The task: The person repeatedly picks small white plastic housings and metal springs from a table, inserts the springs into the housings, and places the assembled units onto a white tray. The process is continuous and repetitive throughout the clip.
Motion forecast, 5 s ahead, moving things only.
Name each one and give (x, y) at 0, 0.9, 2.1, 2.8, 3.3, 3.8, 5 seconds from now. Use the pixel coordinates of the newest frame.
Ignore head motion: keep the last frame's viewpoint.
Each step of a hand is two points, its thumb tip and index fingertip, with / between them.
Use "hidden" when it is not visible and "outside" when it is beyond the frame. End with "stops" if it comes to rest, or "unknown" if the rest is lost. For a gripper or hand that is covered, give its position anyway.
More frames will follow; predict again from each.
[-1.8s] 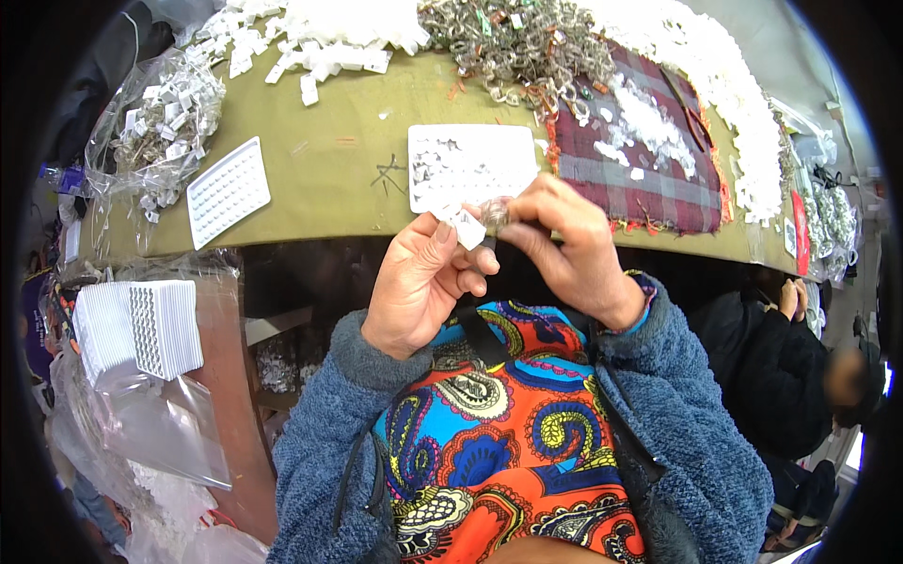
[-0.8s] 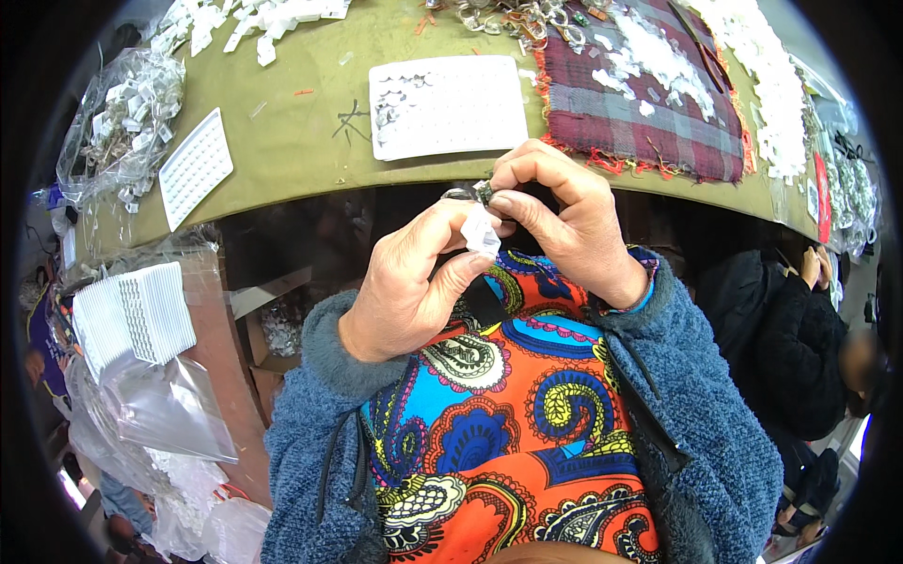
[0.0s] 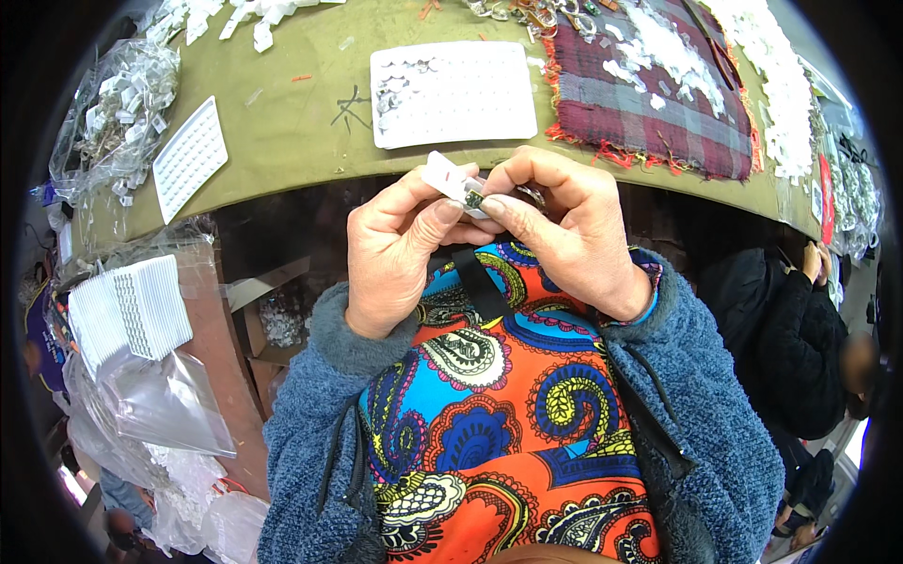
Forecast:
white hinged plastic housing: (454, 183) (429, 182) (465, 173) (402, 186) (387, 179) (395, 174) (375, 177)
metal keyring clasp with insert: (487, 199) (487, 189) (474, 211) (422, 189) (408, 184) (412, 204) (397, 187)
left hand: (454, 199)/(470, 170) (455, 196)/(447, 170) (461, 197)/(471, 175) (396, 206)/(403, 176) (377, 202)/(391, 176) (384, 195)/(400, 169) (366, 196)/(386, 175)
right hand: (488, 200)/(486, 195) (499, 202)/(494, 190) (488, 214)/(478, 193) (445, 102)/(422, 85) (424, 125)/(397, 110) (426, 192)/(401, 178) (420, 154)/(393, 130)

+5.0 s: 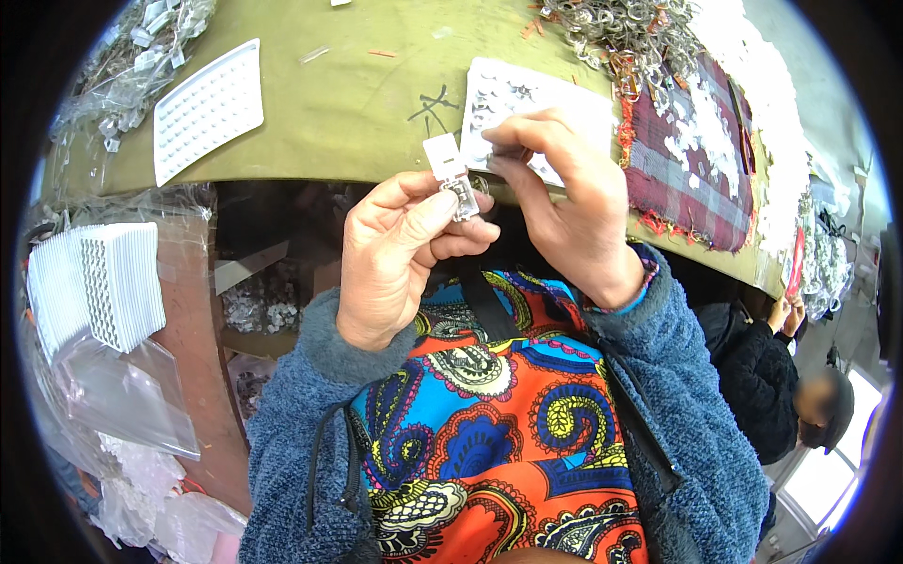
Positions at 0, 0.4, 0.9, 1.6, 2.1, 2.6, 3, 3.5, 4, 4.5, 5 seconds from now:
white hinged plastic housing: (451, 176) (507, 201) (563, 209) (608, 217) (616, 238) (611, 245) (599, 239) (559, 234) (442, 193) (331, 154) (318, 111)
metal keyring clasp with insert: (474, 193) (514, 231) (575, 234) (608, 245) (629, 253) (625, 258) hidden hidden hidden hidden hidden
white hinged plastic housing: outside outside outside outside outside outside outside outside outside outside (337, 76)
left hand: (440, 195)/(460, 177) (488, 214)/(505, 190) (557, 223)/(566, 211) (599, 194)/(598, 210) (615, 213)/(614, 221) (610, 224)/(617, 226) (577, 223)/(593, 212) (551, 227)/(564, 217) (427, 184)/(448, 164) (306, 108)/(357, 100) (329, 93)/(356, 78)
right hand: (504, 166)/(496, 136) (525, 214)/(525, 191) (624, 207)/(618, 176) (613, 242)/(633, 230) (725, 169)/(728, 164) (716, 154)/(717, 148) (618, 238)/(626, 219) (582, 240)/(581, 216) (474, 193)/(469, 186) (358, 6)/outside outside

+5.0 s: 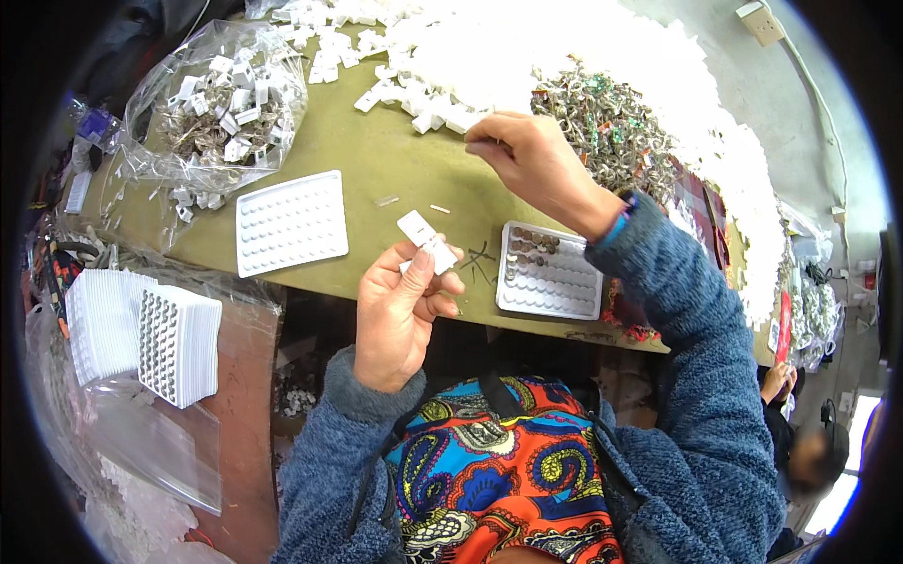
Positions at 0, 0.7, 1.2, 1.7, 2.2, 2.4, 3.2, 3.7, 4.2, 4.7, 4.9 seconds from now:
white hinged plastic housing: (409, 266) (419, 260) (421, 251) hidden hidden hidden (599, 305) (618, 311) (504, 294) (407, 292) (391, 294)
white hinged plastic housing: (426, 241) (435, 238) (433, 229) (433, 239) (469, 256) (478, 251) (613, 302) (634, 307) (522, 259) (427, 252) (417, 258)
metal keyring clasp with insert: hidden hidden hidden hidden hidden (656, 155) (652, 278) (692, 288) (549, 285) (449, 269) (438, 272)
metal keyring clasp: hidden hidden hidden hidden hidden hidden hidden (721, 307) (590, 337) (515, 326) (507, 321)
left hand: (420, 255)/(438, 243) (433, 249)/(448, 238) (433, 240)/(447, 229) (437, 250)/(449, 239) (473, 269)/(486, 258) (482, 265)/(495, 254) (612, 299)/(615, 296) (632, 304)/(632, 301) (530, 279)/(539, 258) (421, 275)/(435, 248) (403, 277)/(422, 256)
right hand: (475, 150)/(475, 145) (599, 170)/(598, 163) (633, 225)/(635, 215) (689, 182)/(687, 177) (648, 162)/(648, 157) (670, 153)/(666, 145) (652, 279)/(661, 259) (687, 289)/(707, 282) (563, 294)/(562, 283) (458, 272)/(459, 268) (441, 268)/(441, 268)

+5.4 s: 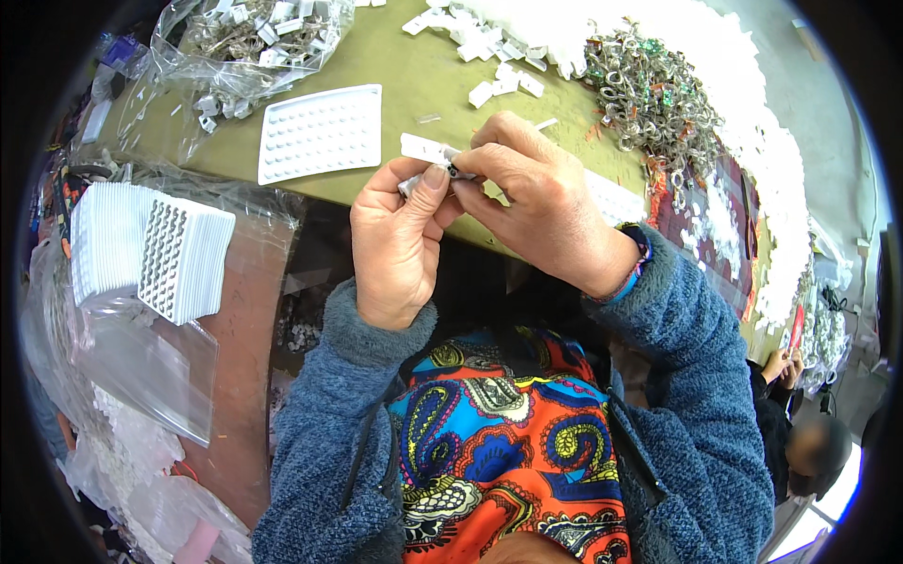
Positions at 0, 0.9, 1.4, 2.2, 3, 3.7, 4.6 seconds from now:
white hinged plastic housing: (409, 186) (408, 192) (419, 165) (445, 177) (436, 155) (460, 174) (470, 184)
white hinged plastic housing: (430, 154) (424, 165) (446, 134) (475, 149) (458, 127) (487, 147) (508, 152)
metal keyring clasp with insert: (457, 171) (458, 164) (473, 154) (507, 194) (499, 162) (517, 181) (520, 196)
left hand: (432, 166)/(441, 157) (448, 172)/(437, 152) (434, 149)/(454, 131) (468, 167)/(474, 157) (452, 142)/(462, 131) (473, 162)/(488, 148) (497, 175)/(511, 160)
right hand: (463, 184)/(455, 160) (478, 169)/(484, 164) (498, 153)/(489, 135) (585, 185)/(585, 157) (605, 184)/(599, 167) (597, 189)/(591, 176) (529, 189)/(512, 143)

